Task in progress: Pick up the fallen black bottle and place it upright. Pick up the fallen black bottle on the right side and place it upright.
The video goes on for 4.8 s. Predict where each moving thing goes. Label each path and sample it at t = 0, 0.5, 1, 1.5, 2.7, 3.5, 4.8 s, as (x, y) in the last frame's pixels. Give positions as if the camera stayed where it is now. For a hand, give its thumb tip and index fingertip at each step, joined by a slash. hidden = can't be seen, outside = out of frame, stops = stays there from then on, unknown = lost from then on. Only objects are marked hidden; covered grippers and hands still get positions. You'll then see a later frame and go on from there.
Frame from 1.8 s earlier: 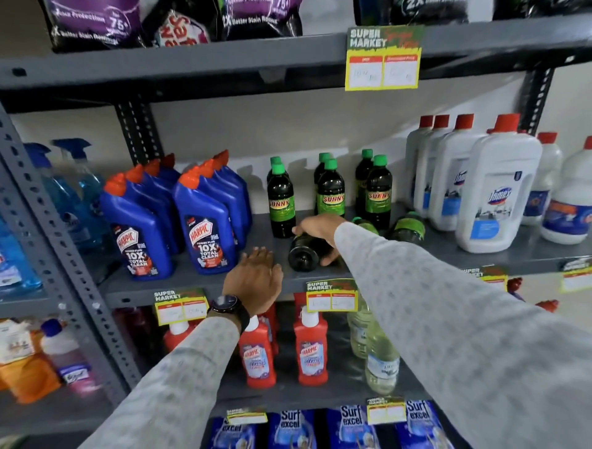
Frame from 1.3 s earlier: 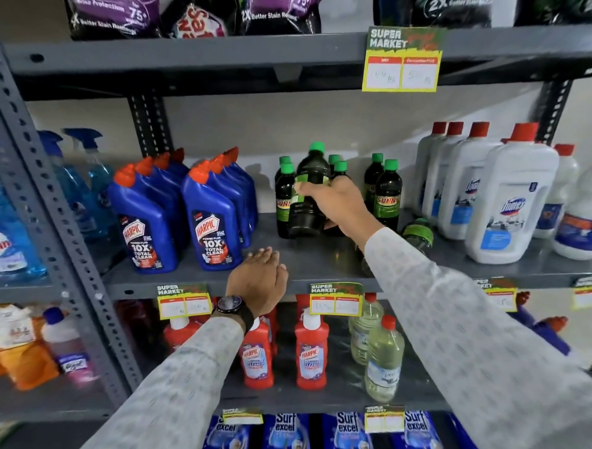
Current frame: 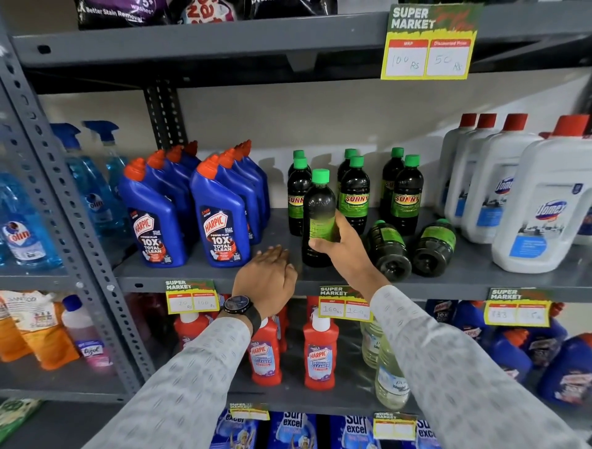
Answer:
black Sunny bottle with green cap: (388, 250) (388, 250) (388, 250) (388, 250) (382, 192) (368, 221) (369, 221)
right hand: (307, 244)/(318, 216) (308, 247)/(321, 216) (305, 246)/(323, 219) (304, 238)/(326, 216) (358, 192)/(386, 181) (354, 241)/(379, 208) (354, 245)/(375, 215)

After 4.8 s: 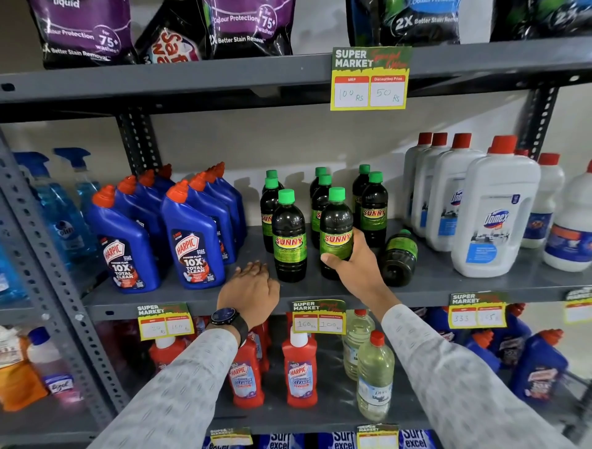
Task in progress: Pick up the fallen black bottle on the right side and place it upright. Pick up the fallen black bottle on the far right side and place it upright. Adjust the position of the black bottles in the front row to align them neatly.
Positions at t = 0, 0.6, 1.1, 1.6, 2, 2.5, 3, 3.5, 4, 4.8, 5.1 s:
black Sunny bottle with green cap: (290, 239) (290, 239) (290, 239) (290, 239) (290, 239) (290, 239) (290, 239) (290, 239) (289, 238) (269, 242) (271, 242)
black Sunny bottle with green cap: (400, 257) (401, 260) (402, 262) (400, 204) (387, 232) stops
left hand: (269, 279)/(264, 264) (270, 278)/(264, 263) (270, 278)/(264, 262) (270, 278)/(263, 262) (270, 278)/(263, 262) (270, 278)/(264, 262) (271, 278)/(264, 263) (271, 278)/(264, 262) (307, 260)/(283, 235) (279, 276)/(257, 240) (281, 276)/(258, 241)
right hand: (324, 260)/(343, 230) (355, 213)/(379, 193) (383, 248)/(401, 255) (382, 210)/(409, 203) (368, 245)/(398, 228) (367, 260)/(388, 237) (367, 256)/(394, 231) (366, 252)/(399, 228) (326, 261)/(353, 237) (321, 267)/(343, 241) (328, 269)/(347, 238)

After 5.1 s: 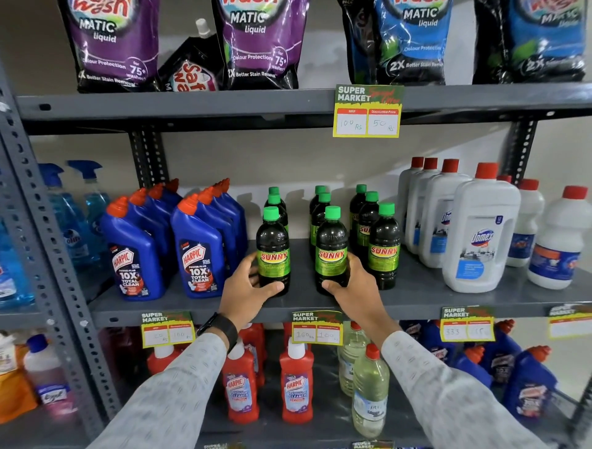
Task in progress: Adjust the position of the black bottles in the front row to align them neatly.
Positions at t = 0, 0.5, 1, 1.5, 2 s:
left hand: (282, 286)/(261, 253) (273, 274)/(245, 251) (345, 283)/(299, 250) (347, 284)/(333, 258) (343, 286)/(323, 254)
right hand: (326, 282)/(345, 252) (326, 283)/(346, 247) (369, 273)/(403, 250) (380, 280)/(400, 252) (382, 281)/(396, 255)

